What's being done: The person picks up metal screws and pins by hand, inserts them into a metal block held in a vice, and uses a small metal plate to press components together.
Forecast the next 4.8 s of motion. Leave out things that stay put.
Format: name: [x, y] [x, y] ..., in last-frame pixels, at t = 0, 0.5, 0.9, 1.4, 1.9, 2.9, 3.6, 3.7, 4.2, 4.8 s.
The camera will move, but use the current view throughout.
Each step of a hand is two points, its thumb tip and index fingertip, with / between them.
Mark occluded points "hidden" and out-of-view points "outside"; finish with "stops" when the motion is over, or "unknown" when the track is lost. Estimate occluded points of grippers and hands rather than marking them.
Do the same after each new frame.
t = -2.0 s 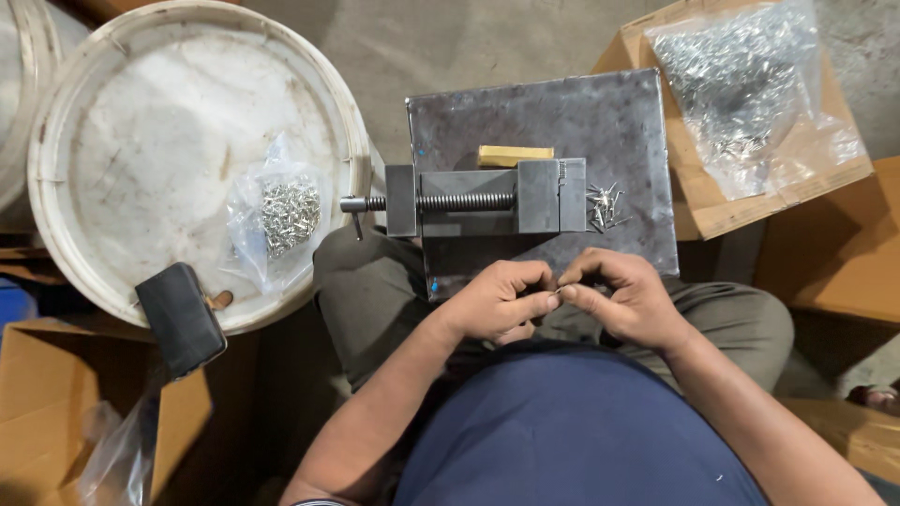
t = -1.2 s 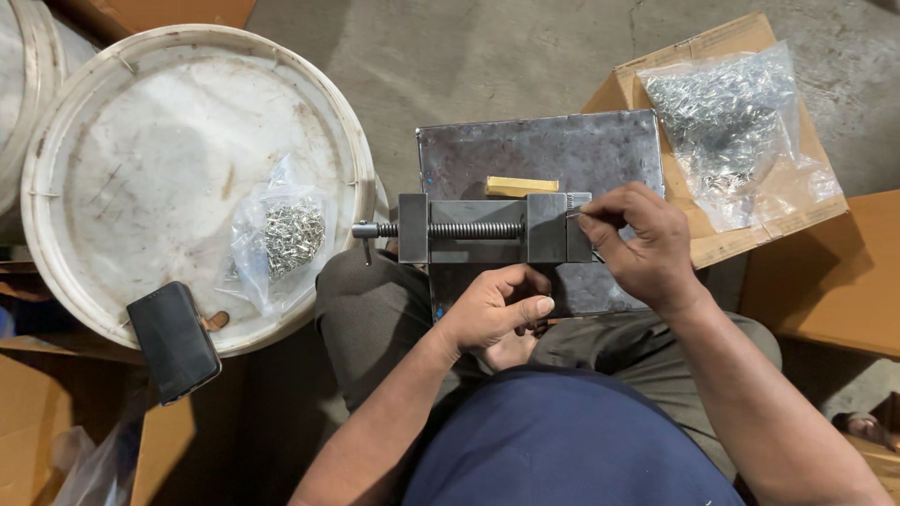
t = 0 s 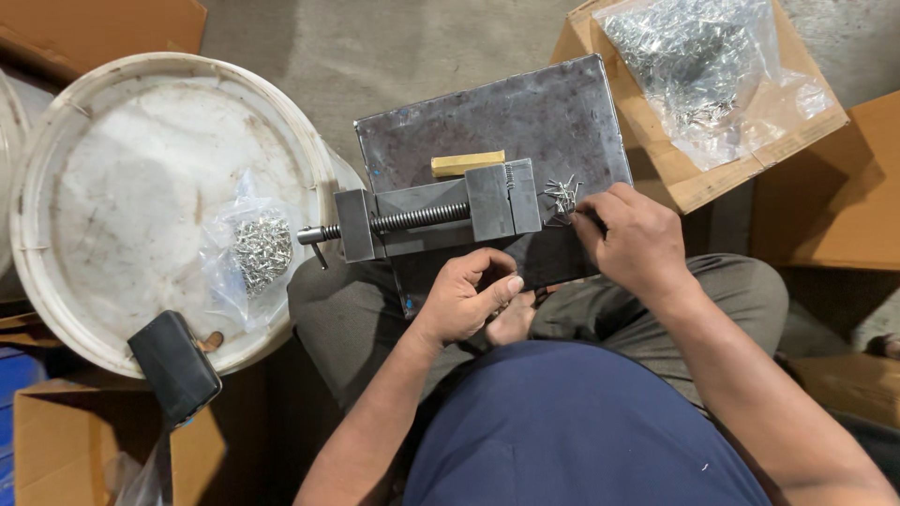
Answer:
small silver pin: [572, 209] [558, 249] [534, 270] [527, 273] [527, 191] [518, 182] hidden hidden hidden hidden
small silver pin: hidden [558, 256] hidden hidden hidden hidden hidden hidden [541, 188] [511, 166]
left hand: [518, 283]/[516, 277] [540, 282]/[542, 255] [521, 269]/[530, 279] [516, 272]/[517, 290] [506, 260]/[509, 278] [507, 265]/[508, 283] [500, 258]/[502, 275] [493, 257]/[497, 271] [456, 179]/[462, 156] [417, 87]/[471, 81]
right hand: [573, 219]/[581, 210] [583, 240]/[580, 253] [544, 266]/[542, 274] [538, 277]/[538, 276] [537, 192]/[541, 195] [523, 182]/[528, 192] [527, 206]/[529, 193] [518, 262]/[521, 239] [553, 195]/[556, 191] [524, 169]/[526, 162]

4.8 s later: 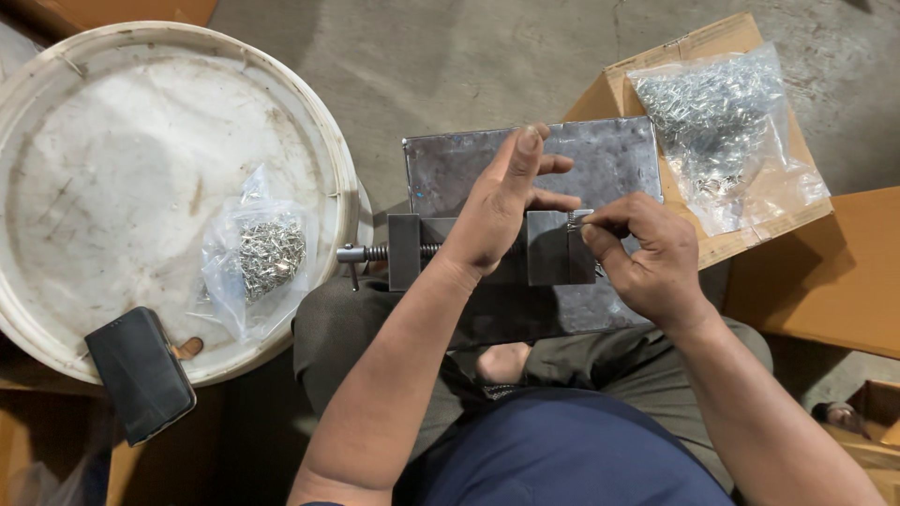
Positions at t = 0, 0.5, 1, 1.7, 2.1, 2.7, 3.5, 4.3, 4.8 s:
left hand: [520, 136]/[546, 131] [538, 142]/[559, 138] [575, 181]/[565, 140] [487, 161]/[483, 119] [480, 134]/[468, 120] [510, 94]/[497, 108] [494, 106]/[461, 103] [511, 109]/[464, 101] [519, 118]/[467, 100]
right hand: [590, 228]/[594, 223] [591, 225]/[597, 221] [585, 240]/[591, 231] [571, 182]/[571, 169] [570, 191]/[562, 170] [542, 186]/[556, 149] [523, 212]/[489, 136] [546, 213]/[510, 148] [579, 198]/[548, 142]

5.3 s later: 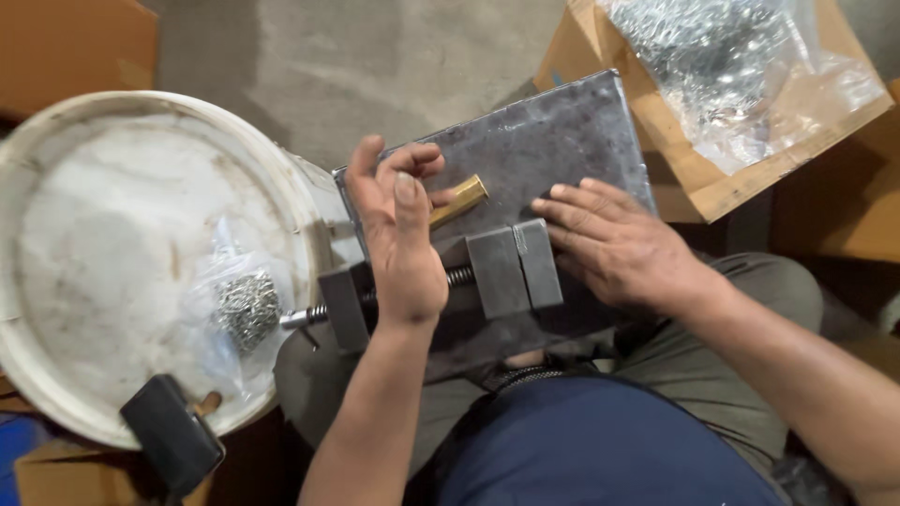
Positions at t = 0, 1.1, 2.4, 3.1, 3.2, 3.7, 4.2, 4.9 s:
small silver pin: hidden hidden [587, 324] [585, 325] [582, 322] [567, 363] [558, 288] [566, 299]
left hand: [406, 182]/[384, 137] [429, 189]/[401, 124] [538, 367]/[529, 353] [593, 353]/[598, 344] [591, 352]/[597, 345] [565, 381]/[563, 371] [288, 344]/[264, 332] [269, 314]/[257, 295]
right hand: [560, 259]/[540, 225] [581, 306]/[577, 285] [608, 344]/[604, 325] [594, 327]/[592, 323] [596, 327]/[592, 322] [584, 372]/[580, 357] [576, 296]/[581, 284] [581, 307]/[581, 294]

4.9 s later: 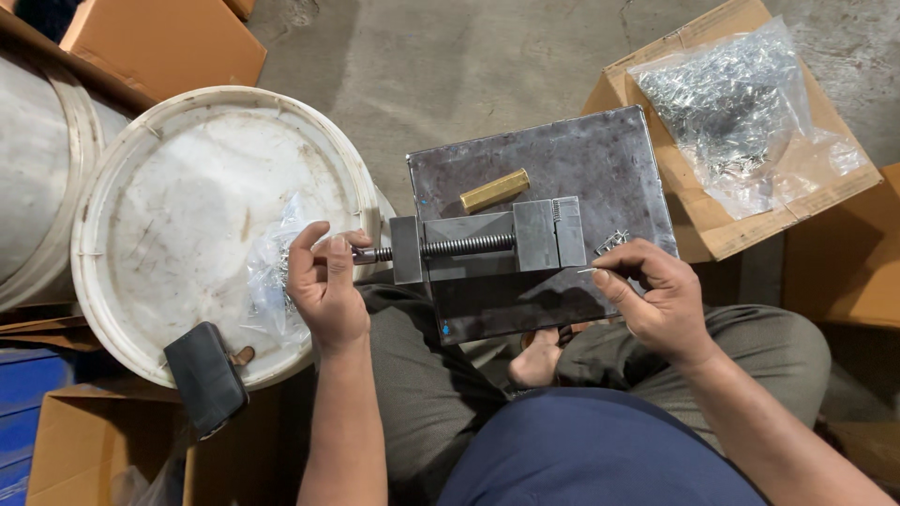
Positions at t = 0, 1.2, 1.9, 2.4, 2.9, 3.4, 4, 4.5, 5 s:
small silver pin: [585, 268] [560, 220] hidden hidden hidden hidden hidden hidden hidden
small silver pin: hidden hidden hidden hidden [620, 287] [602, 293] [597, 311] [578, 305] [562, 222]
left hand: [339, 242]/[331, 226] [541, 309]/[525, 290] [588, 327]/[576, 307] [580, 319]/[576, 293] [594, 325]/[609, 289] [586, 326]/[593, 287] [586, 320]/[591, 302] [578, 317]/[576, 305] [581, 315]/[574, 288]
right hand: [598, 276]/[599, 265] [569, 227]/[571, 216] [638, 283]/[638, 271] [641, 287]/[635, 272] [628, 295]/[632, 286] [620, 300]/[618, 288] [607, 310]/[599, 311] [588, 309]/[589, 299] [576, 229]/[579, 222]

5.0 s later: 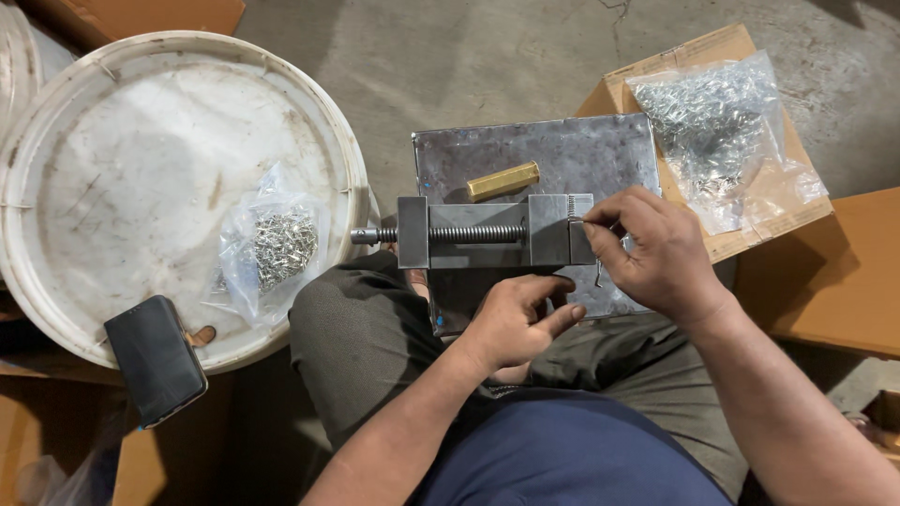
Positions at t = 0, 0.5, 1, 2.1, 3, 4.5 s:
right hand: [590, 228]/[593, 221] [613, 228]/[615, 217] [608, 298]/[610, 291] [597, 293]/[604, 289] [588, 305]/[589, 303] [636, 221]/[644, 213]

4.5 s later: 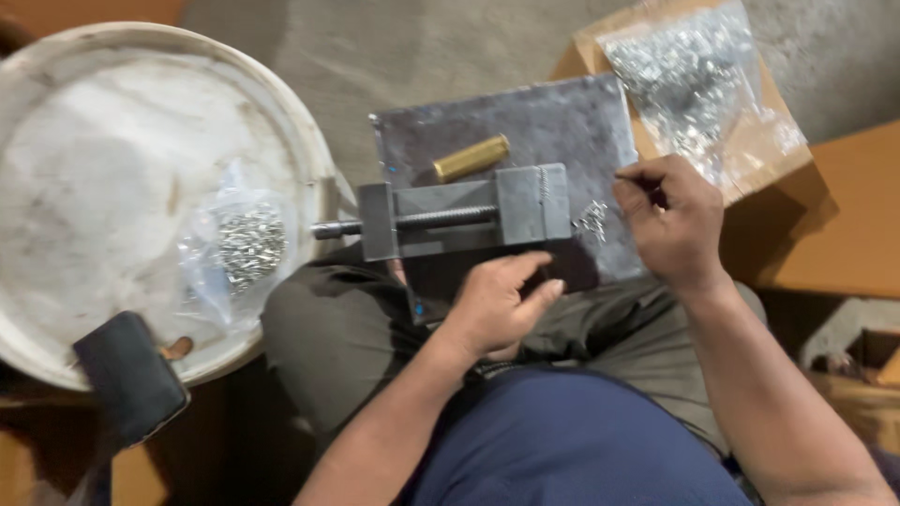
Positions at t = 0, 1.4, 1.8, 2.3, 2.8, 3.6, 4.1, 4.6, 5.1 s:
small silver pin: hidden hidden hidden [553, 277] [551, 281] [568, 222] [541, 210] hidden hidden
small silver pin: hidden hidden hidden hidden hidden hidden hidden [541, 273] [551, 216]
left hand: [560, 289]/[554, 264] [561, 293]/[552, 268] [563, 292]/[552, 264] [548, 279]/[549, 285] [539, 277]/[547, 289] [531, 266]/[540, 278] [532, 261]/[540, 275] [530, 268]/[540, 285] [536, 273]/[546, 275]
right hand: [614, 185]/[622, 177] [584, 252]/[586, 239] [588, 254]/[589, 243] [561, 281]/[559, 276] [569, 283]/[554, 273] [587, 225]/[589, 214] [554, 219]/[555, 212] [551, 285]/[556, 273] [568, 220]/[573, 212]

